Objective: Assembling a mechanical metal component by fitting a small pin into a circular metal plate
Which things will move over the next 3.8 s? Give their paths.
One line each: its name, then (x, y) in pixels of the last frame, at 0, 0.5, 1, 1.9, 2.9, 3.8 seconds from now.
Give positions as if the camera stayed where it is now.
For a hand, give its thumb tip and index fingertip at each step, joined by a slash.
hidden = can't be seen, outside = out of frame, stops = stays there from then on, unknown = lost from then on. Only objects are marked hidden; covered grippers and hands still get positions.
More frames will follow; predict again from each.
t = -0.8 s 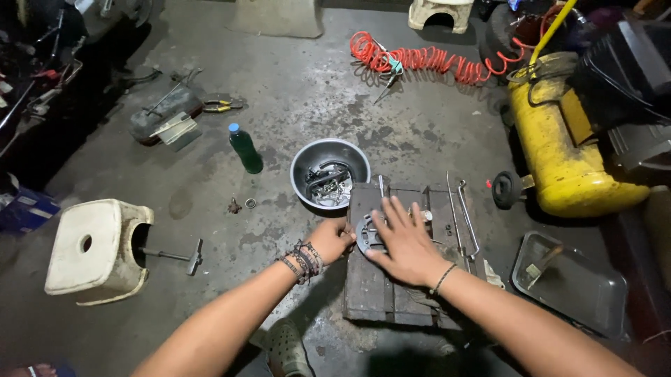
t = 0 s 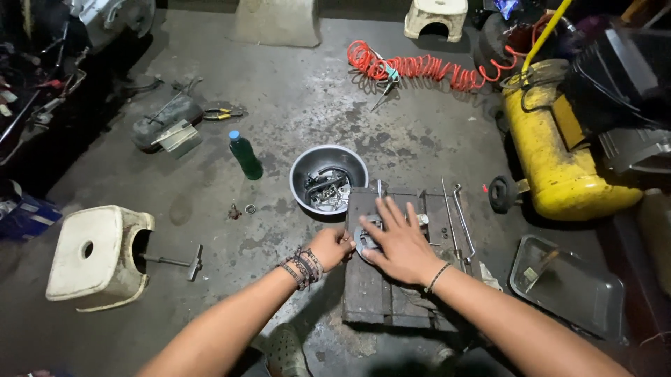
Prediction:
right hand: (361, 254)/(360, 221) (364, 251)/(373, 217) (358, 260)/(359, 228) (364, 248)/(366, 216) (371, 249)/(373, 215) (426, 243)/(406, 212)

